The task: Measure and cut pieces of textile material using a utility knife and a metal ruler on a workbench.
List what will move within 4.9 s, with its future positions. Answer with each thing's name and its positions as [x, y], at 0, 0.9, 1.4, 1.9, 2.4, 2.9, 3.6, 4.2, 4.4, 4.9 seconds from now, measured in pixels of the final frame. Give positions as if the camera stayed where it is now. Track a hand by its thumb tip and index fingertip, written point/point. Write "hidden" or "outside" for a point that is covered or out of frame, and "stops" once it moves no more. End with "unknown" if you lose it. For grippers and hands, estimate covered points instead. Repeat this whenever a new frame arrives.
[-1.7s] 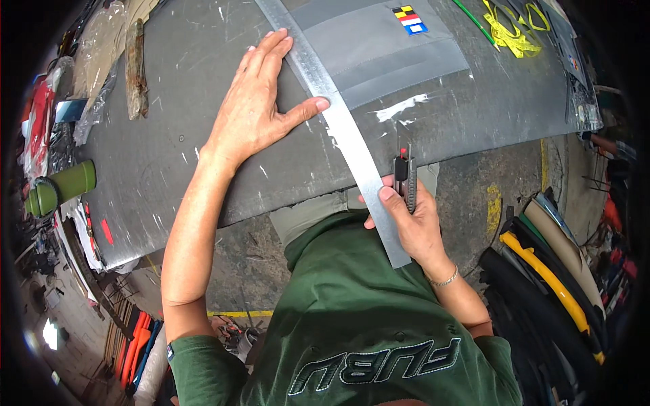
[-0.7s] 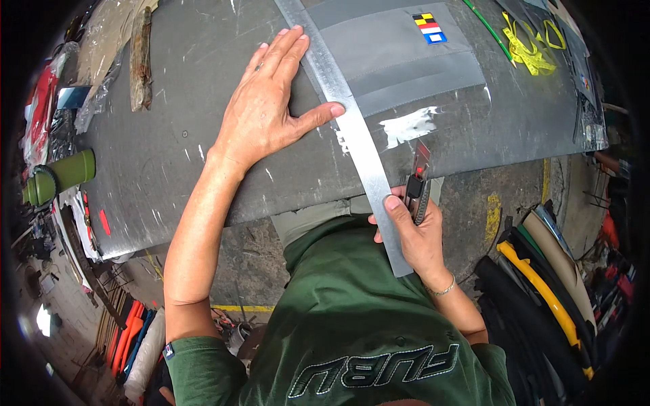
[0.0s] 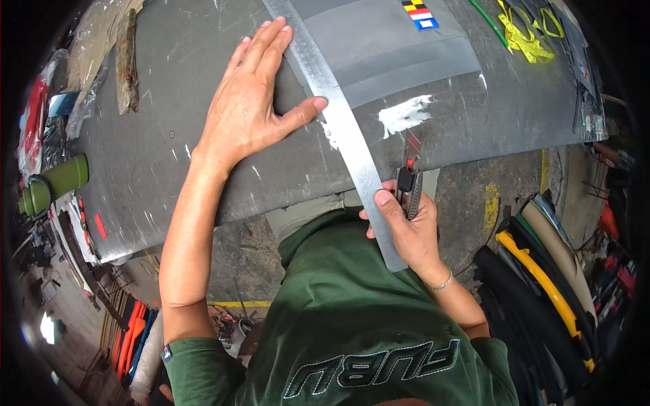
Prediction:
left hand: [327, 108]/[289, 32] [321, 101]/[295, 27] [313, 85]/[292, 31] unknown

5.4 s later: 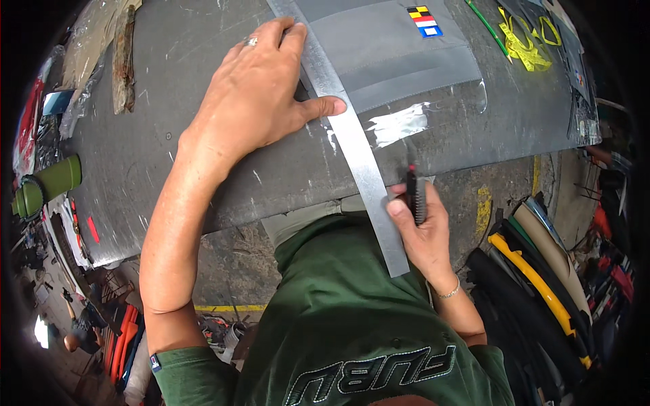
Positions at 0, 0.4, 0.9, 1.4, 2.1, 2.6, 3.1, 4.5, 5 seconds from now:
black and red utility knife: [414, 189] [427, 196] [387, 145] [378, 139] [375, 135] [376, 134] [374, 136] [345, 70] [347, 73]
left hand: [333, 100]/[295, 29] [339, 98]/[310, 22] stops
right hand: [391, 202]/[400, 190] [420, 212]/[436, 167] [409, 182]/[404, 123] [399, 183]/[389, 120] [404, 184]/[385, 116] [411, 188]/[385, 117] [408, 186]/[383, 122] outside/[308, 14] outside/[313, 19]

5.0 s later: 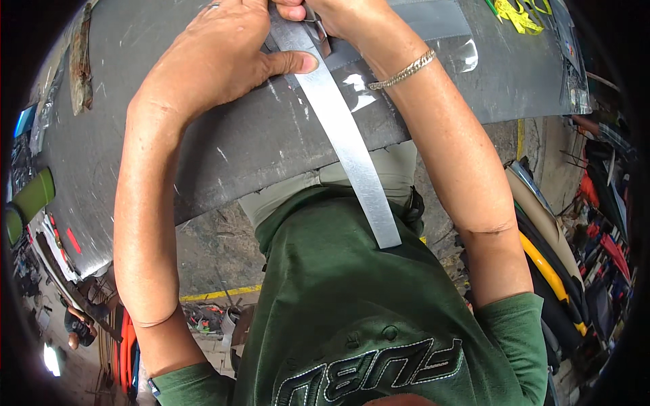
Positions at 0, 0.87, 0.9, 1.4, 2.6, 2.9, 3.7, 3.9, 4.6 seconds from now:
long metal ruler: [316, 83] [317, 84] [316, 84] [323, 78] [290, 68] [308, 64] [429, 45] [448, 41] [359, 44]
black and red utility knife: [317, 30] [318, 41] [317, 41] [321, 34] [397, 158] [380, 169] [478, 145] [498, 167] [441, 189]
gray fabric piece with flag patch: [418, 18] [418, 18] [418, 18] [418, 18] [418, 18] [418, 18] [263, 67] [279, 73] [358, 25]
left hand: [309, 62]/outside [317, 61]/outside [317, 59]/outside [314, 60]/outside [304, 81]/outside [287, 40]/outside [261, 47]/[226, 21] [207, 98]/[191, 51] [224, 29]/outside

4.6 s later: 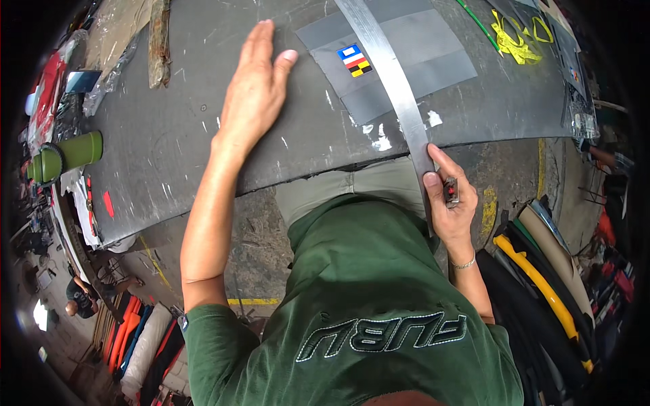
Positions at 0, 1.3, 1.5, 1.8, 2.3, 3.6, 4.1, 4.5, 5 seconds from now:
long metal ruler: [391, 76] [343, 91] [347, 91] [349, 92] [350, 95] [323, 69] [322, 72] [327, 74] [328, 74]
black and red utility knife: [451, 191] [384, 191] [387, 191] [392, 187] [394, 187] [403, 205] [406, 211] stops
left hand: [297, 52]/[272, 22] [336, 78]/[308, 29] [343, 90]/[310, 27] unknown
right hand: [428, 173]/[433, 147] [386, 195]/[392, 147] [387, 193]/[393, 146] [387, 186]/[396, 138] [387, 186]/[395, 139] [394, 193]/[397, 150] [394, 196]/[398, 158] stops

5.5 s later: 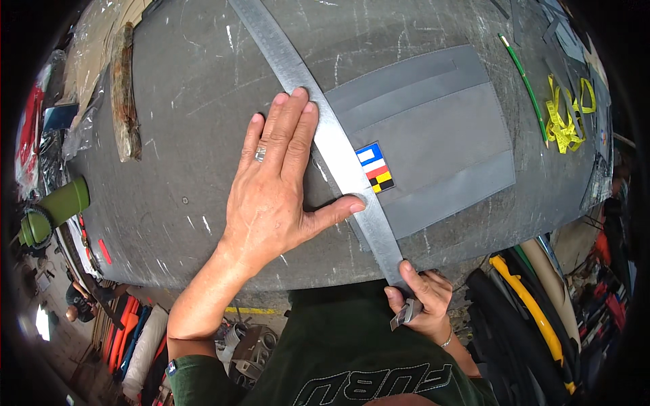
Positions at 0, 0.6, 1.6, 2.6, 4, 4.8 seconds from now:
long metal ruler: [335, 150] [338, 148] [349, 172] [353, 177] [341, 159] [356, 176]
black and red utility knife: [406, 313] [406, 310] [406, 290] [402, 290] [402, 298] [406, 281]
left hand: [358, 212]/[316, 105] [358, 204]/[317, 102] [281, 142]/[305, 89] [334, 171]/[313, 100] [347, 190]/[312, 107] [353, 180]/[312, 92]
right hand: [394, 288]/[407, 260] [394, 286]/[408, 257] [391, 278]/[406, 247] [391, 277]/[404, 247] [390, 281]/[403, 253] [393, 275]/[405, 241]

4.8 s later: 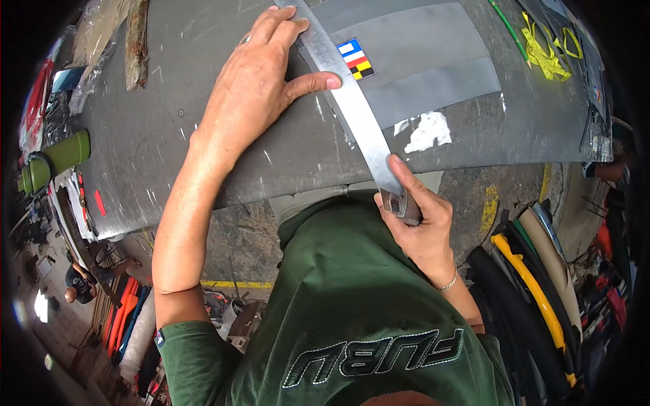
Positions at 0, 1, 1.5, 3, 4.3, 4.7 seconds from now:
long metal ruler: [342, 83] [341, 82] [336, 69] [338, 68] [339, 72] [340, 75]
black and red utility knife: [401, 206] [417, 96] [349, 39] [345, 38] outside outside
left hand: [338, 83]/[302, 14] [350, 94]/[322, 32] [350, 96]/[326, 35] [348, 96]/[326, 37] [352, 94]/[325, 35] [347, 99]/[324, 38]
right hand: [387, 202]/[397, 157] [430, 130]/[435, 79] [381, 84]/[362, 25] [391, 80]/[354, 26] outside outside

